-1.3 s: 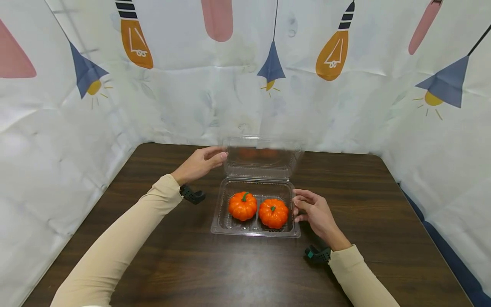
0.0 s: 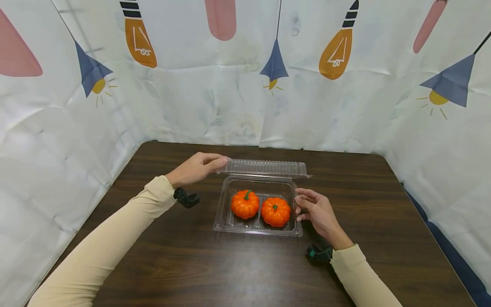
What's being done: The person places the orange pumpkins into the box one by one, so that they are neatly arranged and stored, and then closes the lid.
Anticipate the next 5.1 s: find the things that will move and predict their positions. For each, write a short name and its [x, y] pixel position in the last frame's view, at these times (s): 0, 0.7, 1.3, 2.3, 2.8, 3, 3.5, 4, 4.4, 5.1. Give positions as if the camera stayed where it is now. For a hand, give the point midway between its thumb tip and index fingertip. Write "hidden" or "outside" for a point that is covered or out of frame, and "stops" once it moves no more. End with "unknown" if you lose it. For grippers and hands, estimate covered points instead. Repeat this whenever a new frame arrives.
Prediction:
clear plastic clamshell box: [260, 192] [261, 196] [260, 198] [260, 199] [261, 199] stops
left hand: [219, 161] [219, 170] [219, 173] [220, 183] [220, 189] [220, 193] [221, 198] [220, 203] stops
right hand: [290, 196] [289, 196] [289, 197] [289, 196] [293, 195] [293, 194] [298, 200] [299, 211] [293, 224] [290, 235]

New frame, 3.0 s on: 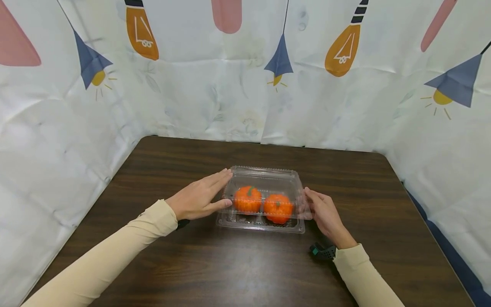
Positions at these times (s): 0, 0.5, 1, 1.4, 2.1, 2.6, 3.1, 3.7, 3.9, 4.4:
left hand: [223, 189] [224, 195] [223, 199] [223, 202] [221, 201] [209, 208] [212, 219] [212, 225] stops
right hand: [296, 191] [300, 198] [301, 208] [295, 221] [293, 232] stops

